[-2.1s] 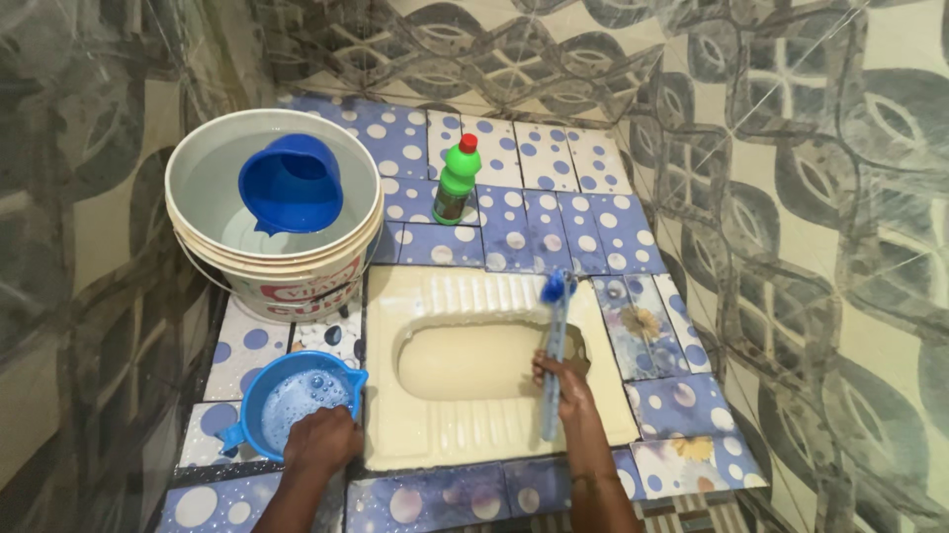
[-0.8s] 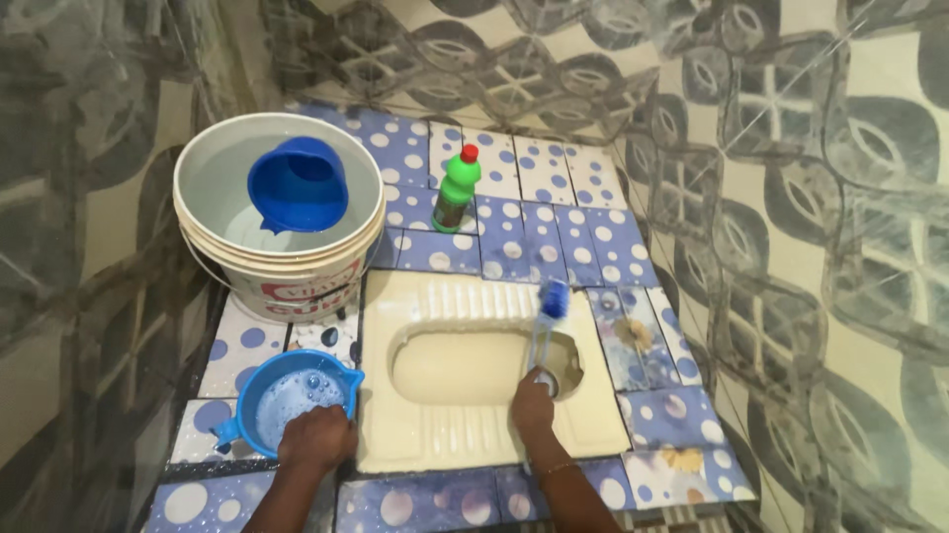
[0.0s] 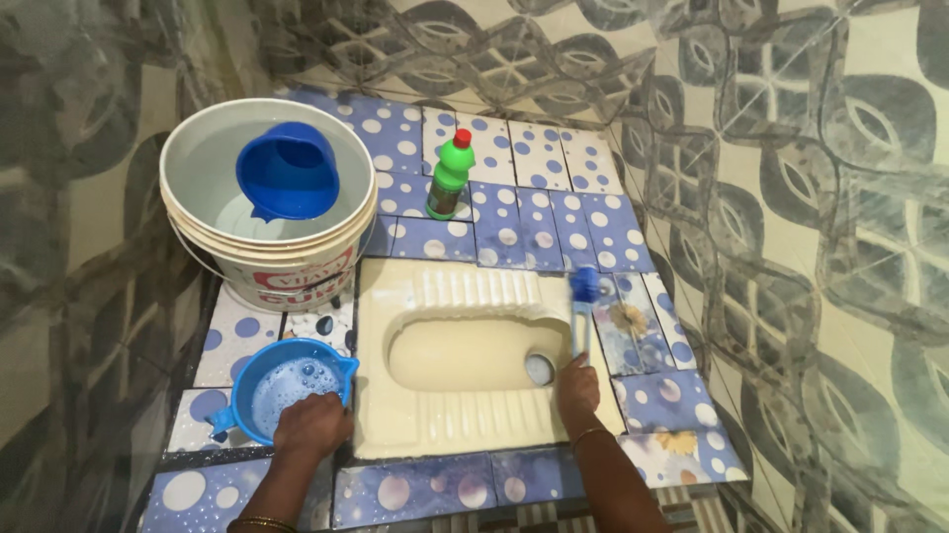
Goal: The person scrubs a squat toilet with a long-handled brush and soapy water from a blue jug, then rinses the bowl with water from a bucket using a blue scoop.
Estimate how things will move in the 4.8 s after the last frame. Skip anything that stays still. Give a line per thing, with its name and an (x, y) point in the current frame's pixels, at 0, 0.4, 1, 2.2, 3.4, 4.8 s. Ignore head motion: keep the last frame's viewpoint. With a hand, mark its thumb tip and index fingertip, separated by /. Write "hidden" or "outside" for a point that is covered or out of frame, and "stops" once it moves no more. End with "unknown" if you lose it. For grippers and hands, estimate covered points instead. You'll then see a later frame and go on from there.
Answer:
long-handled blue toilet brush: (581, 329) (580, 330) (519, 338) (430, 335) (426, 331) (573, 341)
left hand: (341, 412)/(332, 413) (338, 413)/(332, 414) (337, 416)/(338, 414) (345, 412)/(343, 408) (336, 415)/(330, 404) (322, 420)/(324, 411)
right hand: (566, 370)/(582, 349) (555, 363)/(575, 341) (499, 374)/(508, 361) (439, 395)/(444, 361) (460, 379)/(459, 339) (539, 387)/(572, 361)

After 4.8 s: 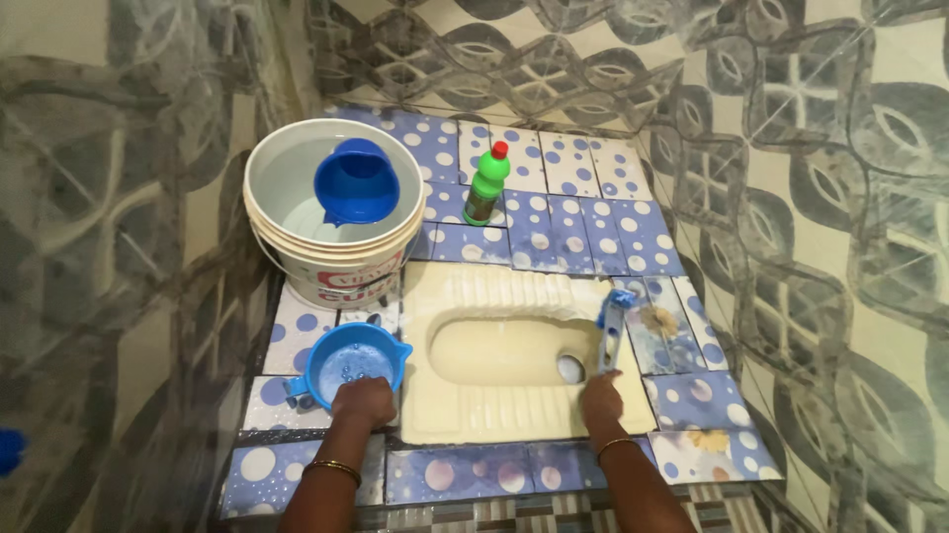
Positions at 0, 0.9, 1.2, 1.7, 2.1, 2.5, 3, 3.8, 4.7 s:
long-handled blue toilet brush: (609, 343) (453, 306) (471, 445) (449, 336) (485, 468) (511, 440) (481, 413) (489, 422) (565, 447)
left hand: (379, 406)/(379, 400) (383, 403)/(382, 396) (385, 404)/(384, 399) (384, 403)/(383, 395) (384, 404)/(383, 396) (382, 401)/(382, 394) (381, 401)/(381, 391) (384, 362)/(379, 369) (381, 402)/(381, 393)
right hand: (576, 388)/(609, 363) (487, 347)/(476, 320) (543, 515)/(516, 464) (480, 390)/(475, 358) (555, 503)/(522, 461) (564, 481)/(545, 446) (526, 443)/(515, 417) (545, 456)/(536, 436) (617, 461)/(613, 473)

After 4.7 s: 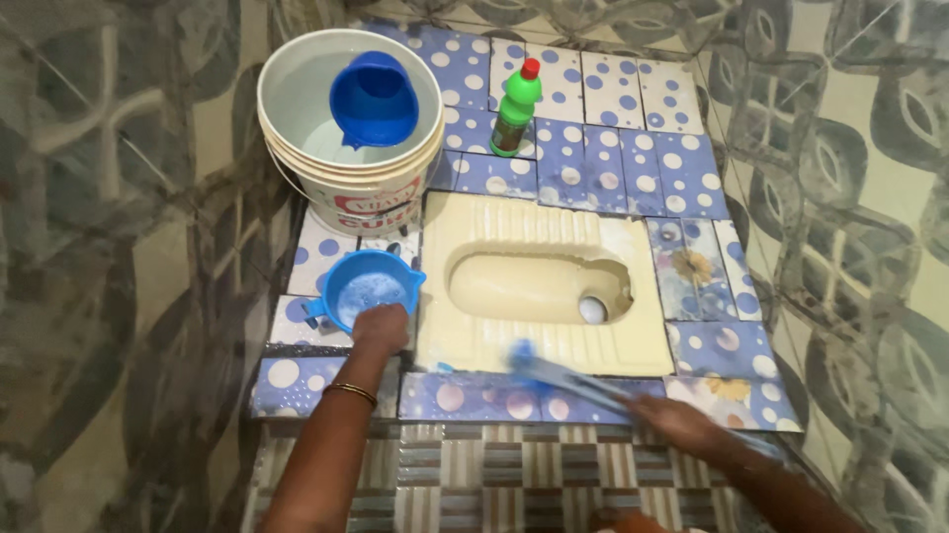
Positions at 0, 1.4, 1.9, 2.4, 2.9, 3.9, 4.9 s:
long-handled blue toilet brush: (580, 385) (613, 390) (498, 378) (588, 380) (694, 379) (535, 396) (630, 377)
right hand: (632, 402)/(627, 413) (675, 438)/(642, 402) (554, 411)/(533, 389) (626, 410)/(618, 428) (705, 460)/(718, 445) (588, 451)/(577, 423) (677, 455)/(649, 399)

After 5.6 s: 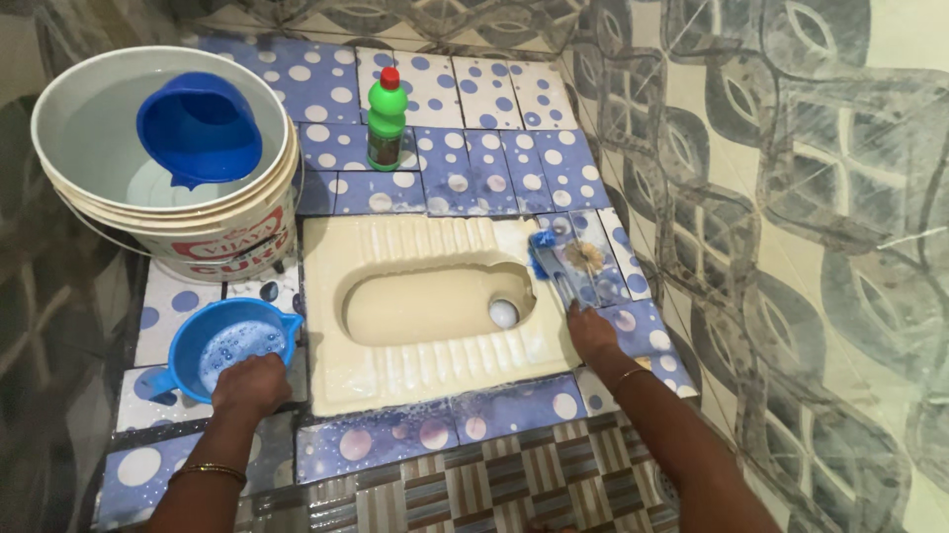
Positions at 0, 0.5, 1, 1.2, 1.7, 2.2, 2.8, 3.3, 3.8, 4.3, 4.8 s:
long-handled blue toilet brush: (560, 281) (585, 362) (387, 274) (481, 269) (345, 291) (455, 267) (524, 275) (422, 279) (362, 298) (557, 273) (585, 356)
right hand: (582, 329)/(577, 305) (624, 425)/(613, 388) (411, 326)/(409, 301) (491, 305)/(492, 278) (390, 337)/(379, 312) (447, 303)/(455, 279) (496, 297)/(510, 291) (444, 325)/(438, 293) (397, 354)/(392, 323) (582, 315)/(571, 289) (625, 418)/(609, 368)

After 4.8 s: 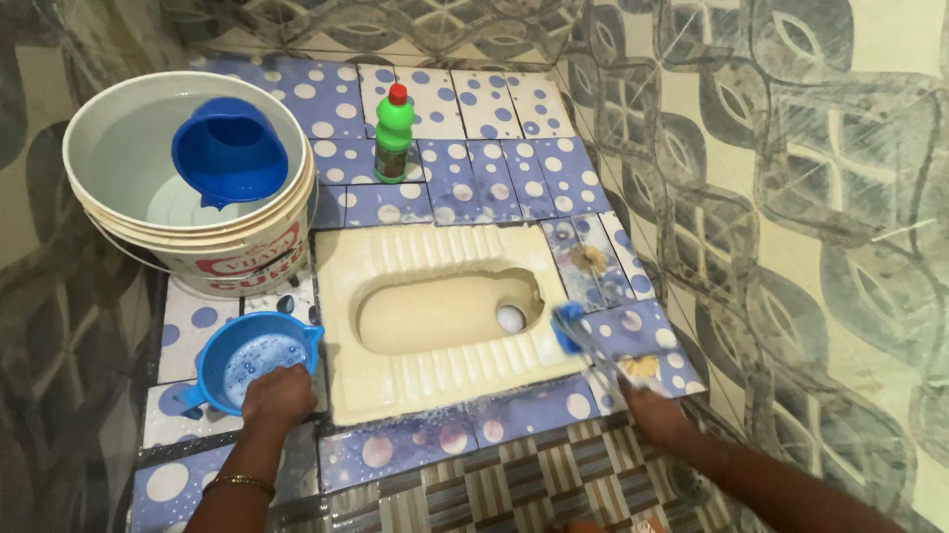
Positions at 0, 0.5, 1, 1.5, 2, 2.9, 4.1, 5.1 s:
long-handled blue toilet brush: (598, 360) (575, 307) (573, 294) (437, 285) (452, 280) (420, 295) (528, 273) (432, 268)
right hand: (639, 420)/(621, 371) (607, 356)/(601, 335) (588, 333)/(587, 313) (464, 324)/(454, 294) (449, 323)/(454, 305) (419, 338)/(431, 304) (528, 310)/(545, 289) (429, 311)/(442, 283)

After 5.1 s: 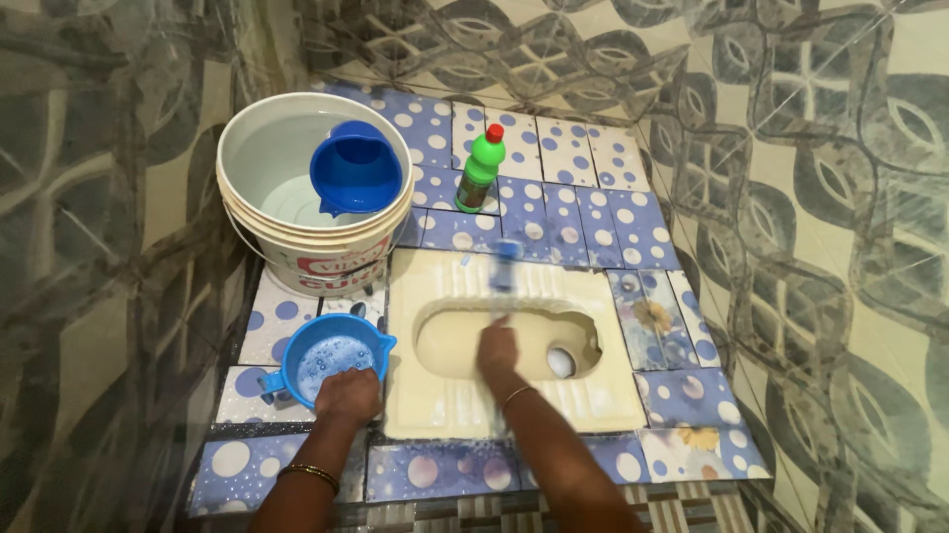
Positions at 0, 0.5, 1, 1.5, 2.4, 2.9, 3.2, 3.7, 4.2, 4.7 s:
long-handled blue toilet brush: (501, 295) (573, 324) (408, 318) (428, 413) (434, 410) (397, 340) (428, 439) (396, 345) (446, 440) (434, 311)
light blue jug of soapy water: (334, 360) (336, 361) (336, 360) (282, 365) stops
left hand: (364, 396)/(365, 387) (366, 395)/(367, 388) (365, 394)/(367, 390) (287, 403)/(291, 404) (294, 406)/(299, 399) (293, 409)/(299, 400) (297, 409)/(300, 398) (293, 417)/(296, 403) (297, 414)/(301, 404) (291, 405)/(297, 396)
right hand: (492, 337)/(508, 311) (564, 350)/(576, 346) (410, 378)/(425, 332) (483, 475)/(471, 423) (471, 466)/(472, 412) (401, 389)/(417, 352) (480, 488)/(465, 444) (424, 411)/(425, 357) (490, 497)/(483, 443) (444, 348)/(457, 319)

